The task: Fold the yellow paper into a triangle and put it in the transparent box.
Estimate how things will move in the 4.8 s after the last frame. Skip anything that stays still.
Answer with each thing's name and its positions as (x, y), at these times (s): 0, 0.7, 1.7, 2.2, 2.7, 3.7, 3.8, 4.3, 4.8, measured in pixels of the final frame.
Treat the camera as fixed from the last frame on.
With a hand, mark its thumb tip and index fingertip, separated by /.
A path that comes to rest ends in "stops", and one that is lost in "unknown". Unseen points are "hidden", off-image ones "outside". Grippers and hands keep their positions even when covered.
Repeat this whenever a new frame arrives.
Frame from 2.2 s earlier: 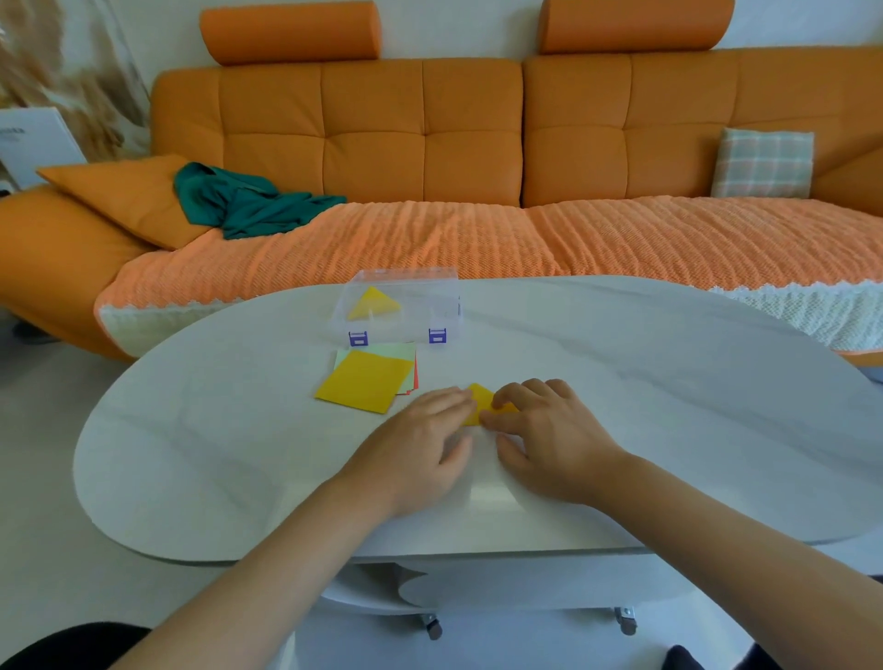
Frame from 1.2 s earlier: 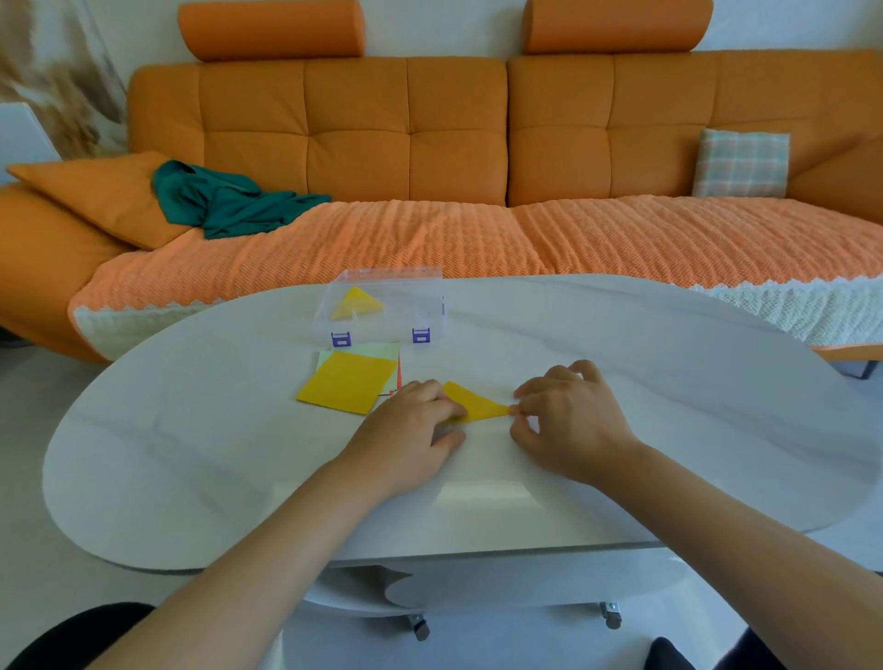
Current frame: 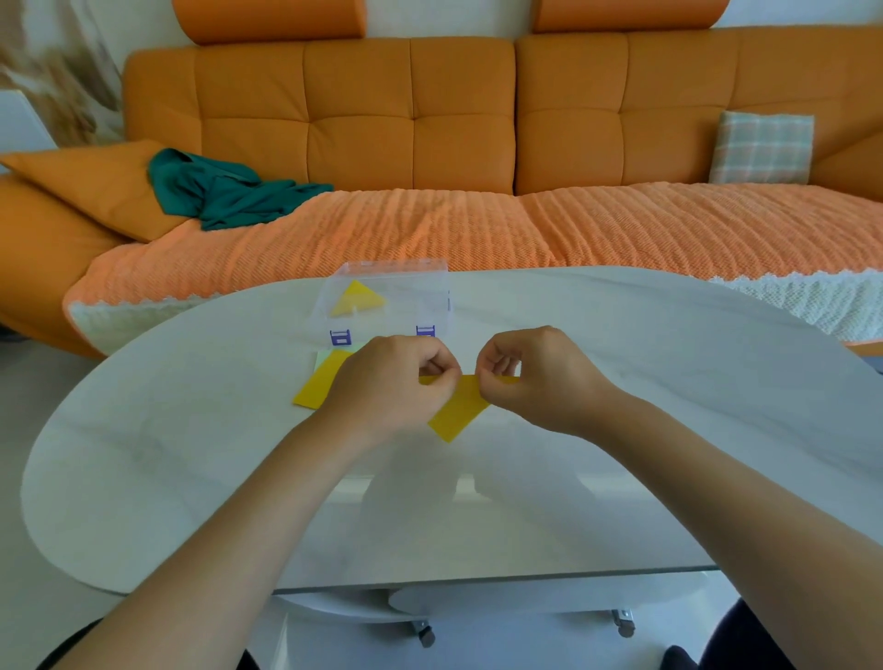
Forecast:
yellow paper triangle: (457, 403) (449, 393) (460, 401) (453, 377) (452, 352) (470, 377) (471, 380) (485, 408) (479, 428)
left hand: (451, 369)/(452, 376) (445, 361)/(448, 368) (410, 343)/(422, 346) (442, 361)/(449, 366) (443, 364)/(449, 349) (445, 358)/(449, 336) (445, 360)/(450, 346) (454, 388)/(458, 389) (458, 409)/(461, 403)
right hand: (486, 377)/(483, 383) (472, 367)/(471, 373) (491, 357)/(489, 363) (509, 381)/(470, 351) (470, 371)/(473, 372) (482, 363)/(479, 375) (485, 365)/(482, 375) (483, 382)/(485, 392) (475, 407)/(478, 408)

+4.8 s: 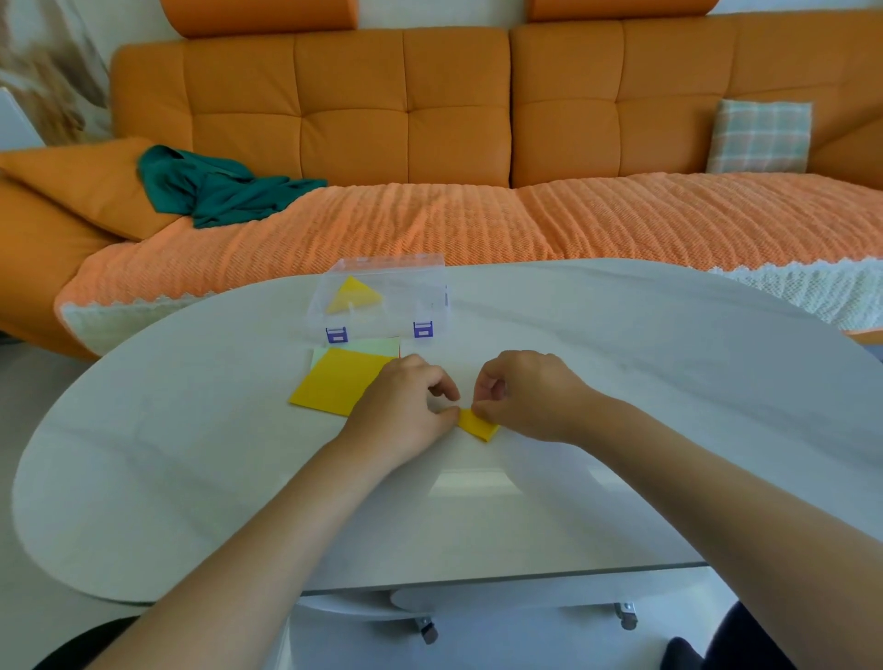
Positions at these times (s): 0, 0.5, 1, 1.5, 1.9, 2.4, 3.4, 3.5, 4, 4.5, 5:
yellow paper triangle: (479, 424) (497, 419) (500, 418) (503, 416) (495, 431) (497, 421) (489, 412) (488, 406) (475, 412) (455, 396) (455, 391)
left hand: (457, 406)/(459, 400) (487, 421)/(477, 425) (497, 429)/(497, 428) (494, 433)/(488, 438) (510, 430)/(517, 415) (496, 449)/(495, 445) (477, 412)/(482, 420) (471, 396)/(477, 407) (465, 375)/(472, 389) (448, 365)/(447, 379) (439, 363)/(443, 375)
right hand: (474, 403)/(477, 405) (482, 409)/(479, 412) (491, 422)/(494, 419) (524, 392)/(526, 393) (523, 406)/(506, 411) (533, 417)/(509, 422) (505, 411)/(500, 411) (501, 399)/(496, 404) (486, 378)/(486, 394) (489, 373)/(486, 386) (481, 360)/(474, 366)

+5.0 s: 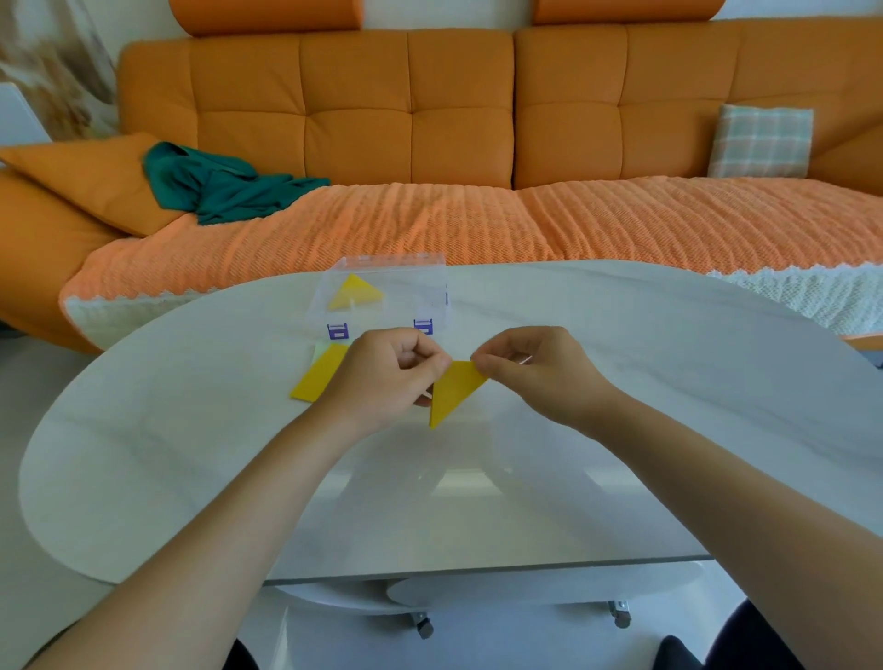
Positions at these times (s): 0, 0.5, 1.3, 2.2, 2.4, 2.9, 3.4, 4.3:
yellow paper triangle: (454, 385) (451, 408) (469, 387) (486, 370) (475, 376) (438, 342) (391, 311) (368, 281)
left hand: (439, 359)/(442, 370) (448, 379)/(453, 387) (457, 372)/(465, 378) (434, 346)/(444, 347) (456, 363)/(461, 374) (424, 331)/(428, 332) (380, 300)/(381, 302) (339, 293)/(334, 272)
right hand: (480, 356)/(473, 362) (471, 369)/(467, 383) (482, 365)/(475, 373) (490, 341)/(490, 350) (471, 344)/(471, 355) (461, 352)/(461, 363) (410, 301)/(401, 295) (378, 264)/(375, 269)

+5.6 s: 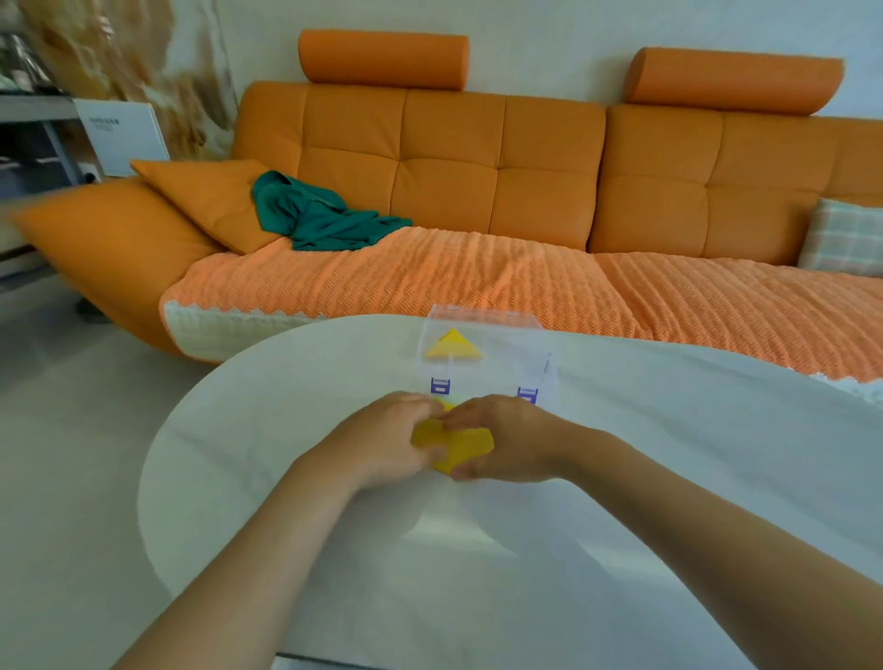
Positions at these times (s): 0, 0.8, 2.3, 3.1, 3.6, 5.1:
yellow paper sheet: (453, 441) (454, 451) (457, 451) (642, 511) (644, 490) (627, 472)
left hand: (445, 445)/(451, 406) (434, 435)/(440, 415) (452, 477)/(457, 442) (594, 516)/(593, 510) (615, 508)/(603, 510) (589, 438)/(586, 413)
right hand: (452, 471)/(441, 422) (498, 450)/(459, 415) (483, 459)/(478, 455) (619, 471)/(603, 453) (612, 460)/(607, 445) (604, 439)/(591, 445)

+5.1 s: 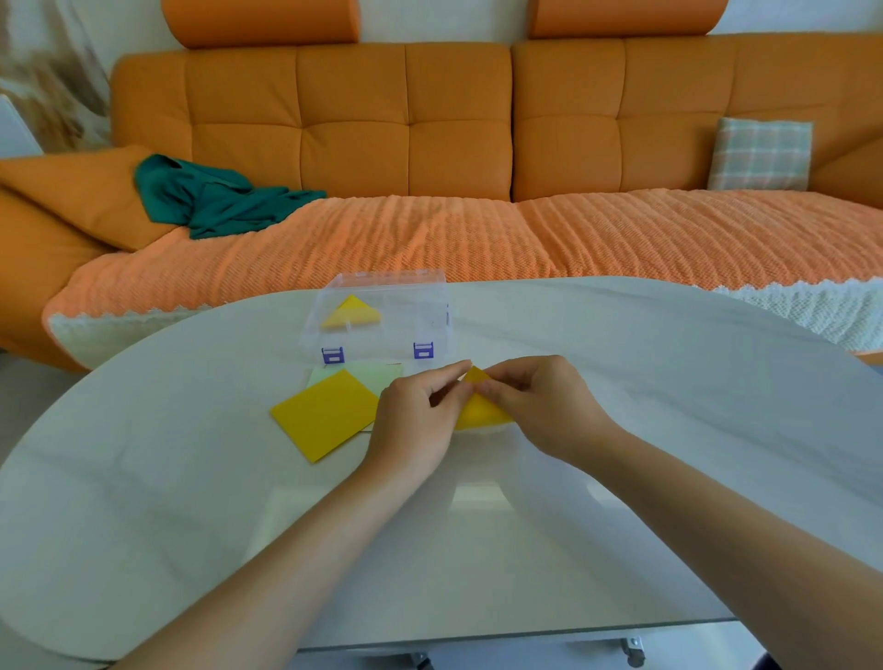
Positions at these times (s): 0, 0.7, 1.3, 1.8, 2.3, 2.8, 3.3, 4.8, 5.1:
yellow paper sheet: (479, 403) (481, 407) (486, 425) (483, 428) (485, 432) (494, 436) (490, 438) (467, 428) (467, 421)
left hand: (467, 379)/(466, 355) (473, 384)/(479, 364) (472, 395)/(477, 373) (469, 423)/(482, 426) (473, 437)/(491, 426) (479, 480)/(484, 473) (494, 494)/(495, 463) (460, 468)/(461, 429) (484, 481)/(470, 453)
right hand: (480, 377)/(468, 386) (491, 380)/(477, 395) (487, 392)/(483, 406) (489, 397)/(495, 417) (512, 414)/(476, 426) (516, 420)/(480, 419) (519, 446)/(483, 432) (502, 459)/(488, 460) (502, 465)/(487, 461)

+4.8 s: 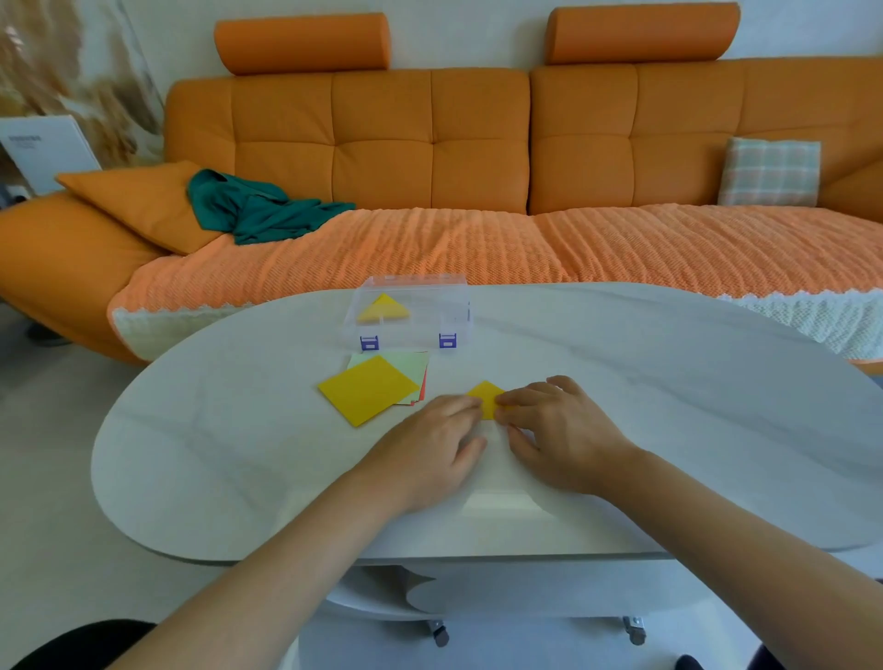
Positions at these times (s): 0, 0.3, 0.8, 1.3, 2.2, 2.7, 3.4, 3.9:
yellow paper sheet: (486, 401) (486, 395) (501, 401) (507, 410) (498, 396) (499, 394) (470, 384) (476, 380)
left hand: (480, 430)/(481, 402) (500, 442)/(488, 422) (514, 439)/(500, 413) (491, 419)/(501, 409) (490, 405)/(494, 398) (495, 372)/(497, 377) (458, 361)/(461, 369) (466, 361)/(468, 365)
right hand: (515, 426)/(503, 431) (515, 431)/(502, 432) (551, 415)/(536, 412) (537, 410)/(532, 399) (512, 404)/(507, 404) (513, 377)/(505, 384) (526, 369)/(528, 373) (499, 367)/(497, 372)

